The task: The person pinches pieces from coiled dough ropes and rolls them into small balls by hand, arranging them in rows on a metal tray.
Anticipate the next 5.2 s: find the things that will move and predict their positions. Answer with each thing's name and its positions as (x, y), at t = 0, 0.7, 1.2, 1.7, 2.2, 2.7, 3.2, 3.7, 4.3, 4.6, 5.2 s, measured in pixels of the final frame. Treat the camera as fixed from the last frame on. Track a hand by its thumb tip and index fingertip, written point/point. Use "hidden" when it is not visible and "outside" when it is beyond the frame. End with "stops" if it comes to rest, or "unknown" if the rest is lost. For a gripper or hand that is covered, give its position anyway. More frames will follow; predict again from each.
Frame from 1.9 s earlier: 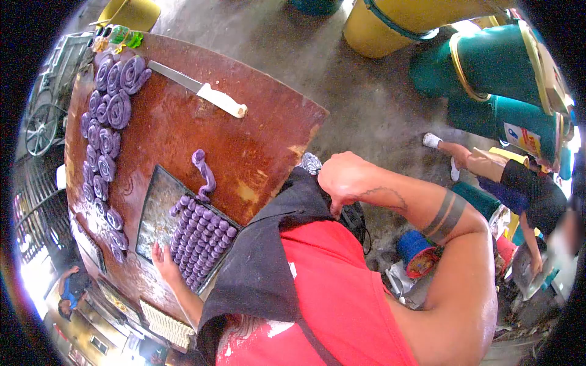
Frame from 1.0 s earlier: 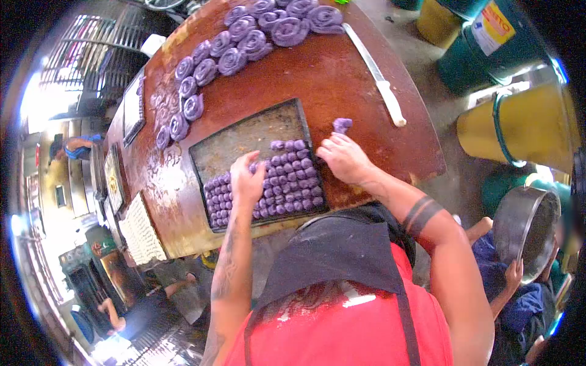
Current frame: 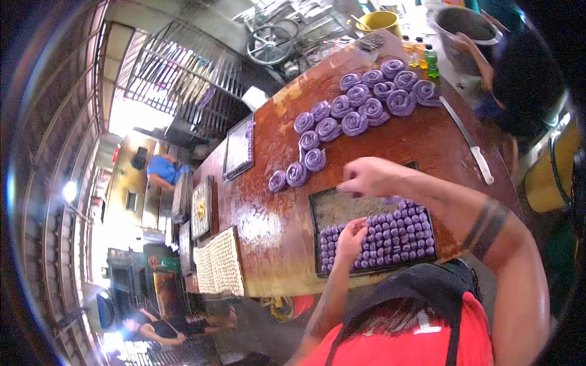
short purple dough rope: hidden hidden (450, 189) (454, 203) (447, 210) (451, 210) (464, 204) (449, 196) (442, 208) (458, 210) (423, 204)
left hand: (366, 229)/(365, 220) (358, 235)/(357, 229) (393, 210)/(392, 205) (456, 198)/(455, 189) (411, 208)/(409, 204) (399, 205)/(395, 203) (412, 197)/(412, 191) (442, 198)/(439, 191) (391, 205)/(390, 200) (393, 205)/(389, 197) (420, 206)/(418, 201)
right hand: (343, 190)/(355, 188) (284, 233)/(275, 215) (442, 177)/(446, 173) (451, 194)/(448, 189) (443, 220)/(442, 209) (453, 213)/(450, 209) (458, 186)/(461, 192) (448, 200)/(446, 192) (445, 206)/(441, 199) (449, 188)/(450, 190) (421, 206)/(422, 196)

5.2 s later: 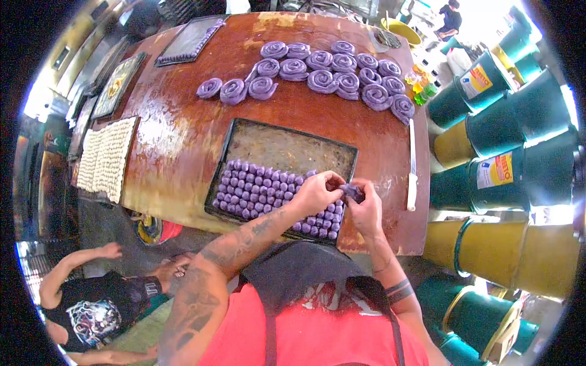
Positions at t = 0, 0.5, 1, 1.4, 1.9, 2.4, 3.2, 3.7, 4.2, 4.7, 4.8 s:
short purple dough rope: (352, 192) (372, 208) (350, 231) (358, 217) (367, 197) (376, 191) (376, 194) (343, 171) (373, 186) (338, 182) (338, 183)
left hand: (347, 192)/(345, 187) (306, 169)/(305, 163) (210, 183)/(207, 184) (212, 195)/(208, 191) (219, 174)/(215, 166) (359, 182)/(366, 177) (303, 160)/(301, 151) (347, 181)/(348, 174) (292, 163)/(291, 158) (342, 184)/(344, 173) (333, 182)/(332, 174)
right hand: (348, 193)/(354, 185) (388, 190)/(387, 192) (345, 215)/(342, 214) (351, 197)/(348, 196) (366, 196)/(367, 194) (367, 189)/(370, 196) (382, 176)/(376, 183) (338, 181)/(336, 176) (370, 170)/(367, 175) (337, 184)/(334, 180) (333, 185)/(334, 177)

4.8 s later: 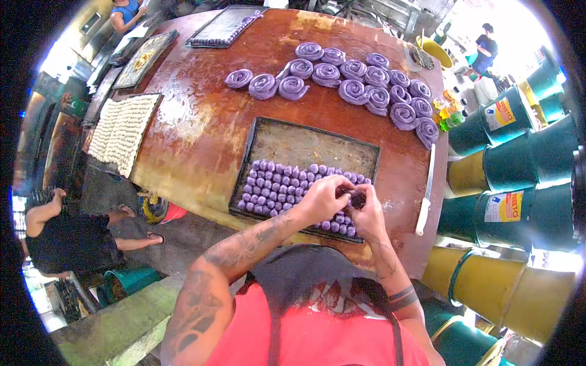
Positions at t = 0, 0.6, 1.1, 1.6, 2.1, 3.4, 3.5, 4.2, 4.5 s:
short purple dough rope: (356, 198) (368, 218) (348, 195) (367, 187) hidden hidden hidden hidden hidden
coiled purple dough rope: (292, 88) (292, 88) (292, 88) (292, 88) (292, 88) (413, 229) (418, 226) (411, 192) (408, 193)
left hand: (352, 196)/(352, 188) (302, 166)/(305, 159) (340, 194)/(340, 186) (291, 161)/(292, 153) (283, 172)/(283, 165) (413, 246)/(425, 229) (426, 228)/(429, 216) (362, 208)/(364, 198) (335, 198)/(331, 194)
right hand: (351, 200)/(353, 192) (368, 201)/(370, 204) (342, 201)/(347, 191) (361, 190)/(365, 188) (331, 109)/(329, 111) (430, 226)/(417, 214) (440, 241)/(432, 231) (348, 207)/(353, 200) (332, 199)/(335, 192)

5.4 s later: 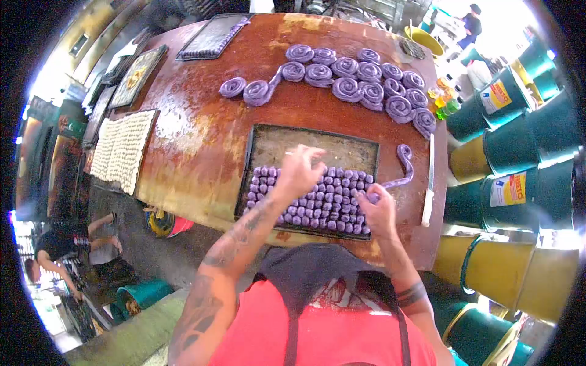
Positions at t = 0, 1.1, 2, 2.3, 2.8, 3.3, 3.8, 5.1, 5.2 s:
coiled purple dough rope: (404, 178) (405, 168) (402, 176) (405, 167) (397, 172) (397, 171) (397, 165) (444, 199) (431, 217)
left hand: (322, 164)/(321, 151) (285, 163)/(283, 151) (277, 161)/(277, 155) (277, 166)/(273, 155) (345, 184)/(343, 176) (265, 157)/(265, 152) (361, 186)/(365, 176) (341, 186)/(343, 176) (382, 204)/(387, 195)
right hand: (360, 196)/(365, 195) (402, 179)/(401, 184) (345, 208)/(343, 199) (390, 177)/(385, 177) (353, 190)/(355, 182) (354, 205)/(352, 190) (359, 183)/(358, 183) (441, 197)/(447, 203) (401, 205)/(404, 207)

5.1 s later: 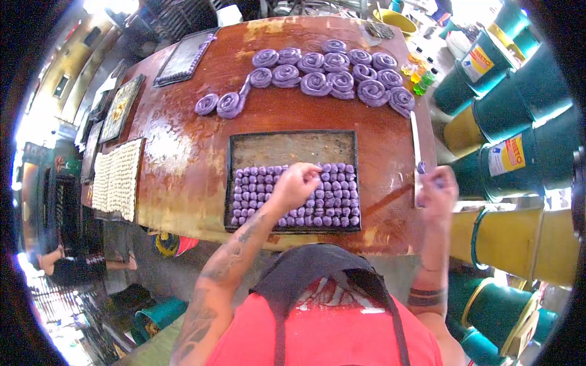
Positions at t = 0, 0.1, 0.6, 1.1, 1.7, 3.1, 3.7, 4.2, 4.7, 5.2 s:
coiled purple dough rope: (428, 176) (421, 197) (412, 196) (410, 197) (404, 196) (399, 241) (400, 237) (400, 204) (392, 188) (383, 188)
metal tray of purple dough balls: (293, 181) (293, 181) (293, 181) (293, 181) (293, 181) (266, 183) stops
left hand: (317, 181)/(318, 171) (360, 193)/(364, 182) (361, 199)/(360, 196) (350, 167)/(347, 158) (228, 180)/(215, 178) (338, 171)/(338, 162) (322, 190)/(323, 186) (311, 162)/(308, 152) (352, 190)/(354, 180) (331, 191)/(329, 187)
right hand: (421, 174)/(430, 180) (384, 190)/(389, 192) (357, 202)/(362, 197) (373, 203)/(371, 203) (359, 200)/(363, 198) (366, 191)/(368, 196) (344, 200)/(347, 195) (415, 181)/(405, 184) (348, 187)/(349, 189) (336, 201)/(339, 194)

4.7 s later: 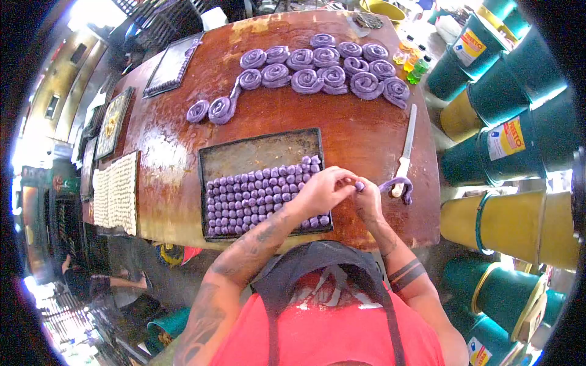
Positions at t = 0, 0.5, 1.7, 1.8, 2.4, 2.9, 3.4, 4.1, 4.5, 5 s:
coiled purple dough rope: (392, 183) (383, 183) (381, 196) (384, 197) (387, 192) (379, 195) (370, 182) (379, 200) (363, 185) (382, 197)
left hand: (351, 189)/(353, 179) (331, 191)/(328, 186) (324, 191)/(324, 185) (299, 176)/(298, 168) (344, 181)/(346, 172) (319, 189)/(317, 183) (297, 161)/(296, 153) (323, 191)/(324, 187) (278, 165)/(274, 160) (350, 185)/(350, 178)
right hand: (347, 185)/(348, 187) (336, 200)/(339, 193) (335, 196)/(338, 189) (339, 196)/(341, 190) (347, 181)/(349, 185) (333, 200)/(335, 193) (356, 182)/(357, 183) (339, 197)/(342, 193) (362, 174)/(361, 176) (344, 185)/(343, 181)

